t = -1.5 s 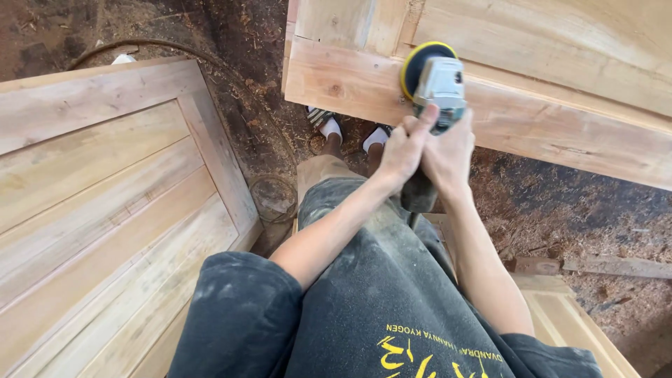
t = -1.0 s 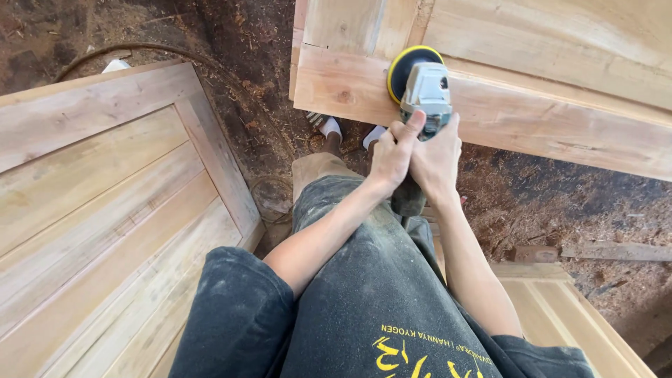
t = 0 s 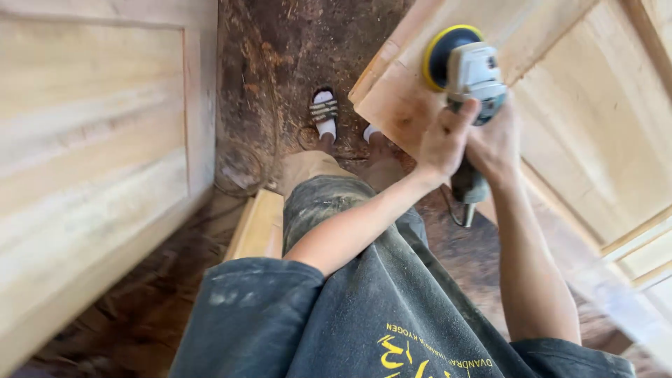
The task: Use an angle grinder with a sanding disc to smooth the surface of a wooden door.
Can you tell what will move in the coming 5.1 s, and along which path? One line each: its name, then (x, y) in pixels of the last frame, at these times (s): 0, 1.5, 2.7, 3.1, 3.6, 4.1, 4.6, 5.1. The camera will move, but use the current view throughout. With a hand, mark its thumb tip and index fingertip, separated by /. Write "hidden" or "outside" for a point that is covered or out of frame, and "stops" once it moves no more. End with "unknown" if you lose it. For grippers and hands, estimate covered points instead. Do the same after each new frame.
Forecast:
angle grinder with yellow-rimmed sanding disc: (476, 92) (554, 91) (540, 67) (549, 39) (448, 100) outside (441, 61) outside
left hand: (483, 102)/(471, 118) (563, 110)/(557, 107) (556, 74)/(538, 88) (554, 53)/(541, 86) (455, 101)/(441, 113) outside/(483, 28) (448, 56)/(437, 76) outside
right hand: (440, 105)/(473, 92) (520, 107)/(549, 94) (513, 85)/(545, 57) (518, 63)/(552, 40) (426, 121)/(461, 105) outside (411, 78)/(447, 70) outside

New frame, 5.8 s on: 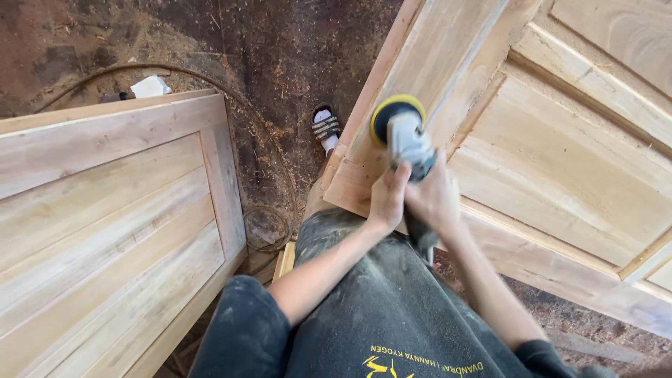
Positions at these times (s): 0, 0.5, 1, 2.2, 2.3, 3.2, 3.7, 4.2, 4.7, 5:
angle grinder with yellow-rimmed sanding disc: (412, 154) (422, 143) (524, 111) (521, 163) (510, 158) (516, 189) (520, 206) (477, 205) (464, 208) (462, 196)
left hand: (413, 163)/(416, 173) (422, 154)/(418, 177) (526, 122)/(506, 124) (486, 223)/(468, 217) (484, 226)/(459, 219) (490, 258)/(450, 230) (486, 266)/(458, 257) (486, 226)/(457, 215) (474, 218)/(448, 209) (466, 207)/(446, 201)
right hand: (385, 173)/(421, 155) (399, 160)/(432, 152) (489, 123)/(519, 108) (503, 174)/(506, 169) (503, 162)/(489, 170) (511, 190)/(481, 186) (514, 206)/(491, 200) (453, 208)/(468, 207) (441, 212)/(460, 216) (447, 205)/(462, 208)

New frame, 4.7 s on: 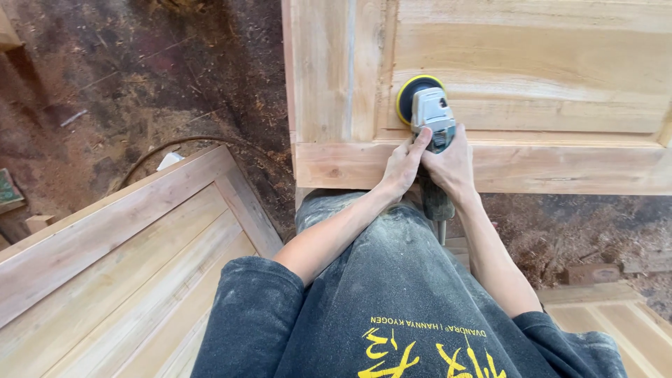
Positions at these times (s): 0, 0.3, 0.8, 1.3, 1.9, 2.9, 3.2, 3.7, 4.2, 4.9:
angle grinder with yellow-rimmed sanding disc: (434, 126) (422, 114) (419, 92) (433, 70) (425, 57) (422, 57) (432, 70) (417, 92) (412, 115) (399, 131)
left hand: (435, 128)/(428, 137) (424, 120)/(420, 130) (422, 89)/(419, 108) (434, 73)/(430, 92) (421, 60)/(421, 79) (415, 61)/(425, 83) (438, 67)/(431, 96) (420, 95)/(419, 118) (409, 123)/(412, 147) (401, 142)/(405, 167)
right hand: (410, 140)/(437, 136) (404, 128)/(429, 127) (402, 101)/(427, 101) (416, 77)/(441, 81) (403, 72)/(432, 77) (403, 74)/(431, 72) (410, 81)/(434, 81) (396, 100)/(423, 99) (389, 123)/(417, 121) (379, 140)/(404, 132)

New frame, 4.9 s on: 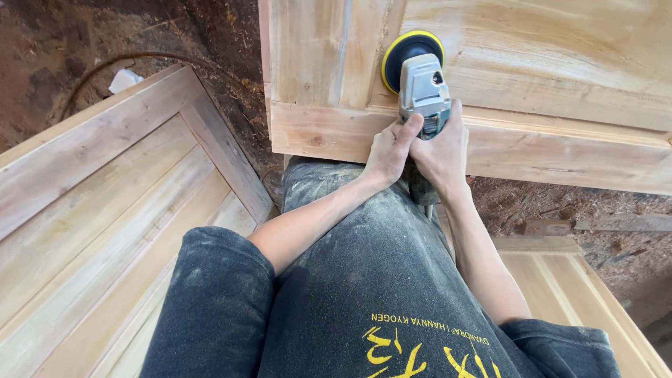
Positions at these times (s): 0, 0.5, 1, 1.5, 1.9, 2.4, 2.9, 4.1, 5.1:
angle grinder with yellow-rimmed sanding disc: (424, 106) (422, 115) (476, 113) (479, 107) (492, 72) (461, 4) (509, 22) (559, 59) (575, 50)
left hand: (426, 120)/(419, 143) (424, 126)/(419, 153) (478, 127)/(459, 151) (477, 116)/(463, 142) (500, 79)/(475, 106) (456, 11)/(462, 37) (519, 17)/(506, 47) (574, 61)/(558, 89) (611, 48)/(558, 69)
right hand: (403, 119)/(432, 110) (399, 126)/(428, 118) (443, 124)/(473, 117) (443, 114)/(475, 108) (456, 76)/(486, 76) (426, 18)/(461, 22) (463, 38)/(494, 29) (515, 62)/(533, 67) (540, 57)/(561, 62)

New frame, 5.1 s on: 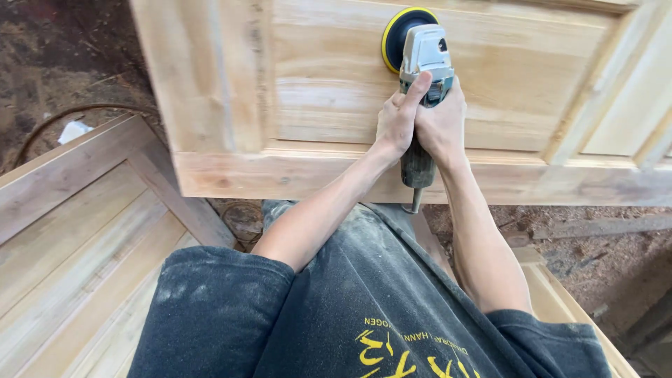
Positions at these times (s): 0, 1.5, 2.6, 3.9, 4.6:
angle grinder with yellow-rimmed sanding disc: (426, 76) (520, 65) (462, 77) (413, 61) (546, 69)
left hand: (440, 74)/(428, 91) (537, 66)/(505, 97) (466, 76)/(455, 112) (412, 64)/(419, 97) (562, 71)/(528, 110)
right hand: (397, 84)/(424, 85) (494, 71)/(498, 69) (437, 89)/(444, 87) (389, 79)/(414, 73) (512, 83)/(533, 77)

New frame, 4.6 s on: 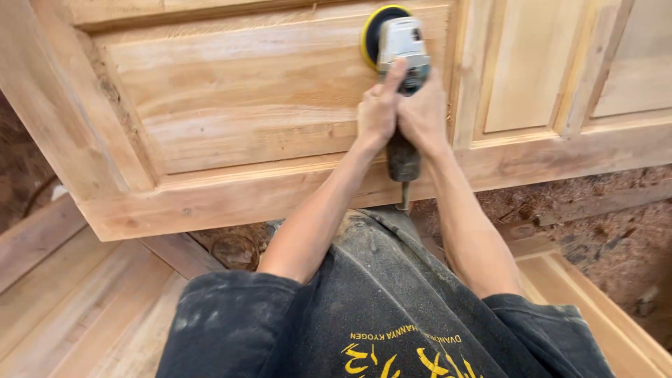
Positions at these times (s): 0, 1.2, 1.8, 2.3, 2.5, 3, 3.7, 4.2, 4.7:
angle grinder with yellow-rimmed sanding disc: (404, 64) (438, 54) (443, 56) (436, 78) (440, 83) (433, 93) (422, 75) (409, 77) (423, 100)
left hand: (402, 68)/(410, 105) (439, 53)/(432, 76) (450, 53)/(438, 82) (450, 74)/(430, 87) (447, 83)/(434, 94) (439, 94)/(429, 104) (423, 83)/(431, 96) (407, 83)/(420, 101) (438, 92)/(427, 103)
right hand: (377, 86)/(407, 72) (418, 66)/(439, 75) (423, 64)/(440, 75) (424, 97)/(440, 93) (425, 101)/(442, 99) (418, 111)/(436, 107) (404, 95)/(426, 87) (385, 96)/(406, 78) (399, 115)/(419, 106)

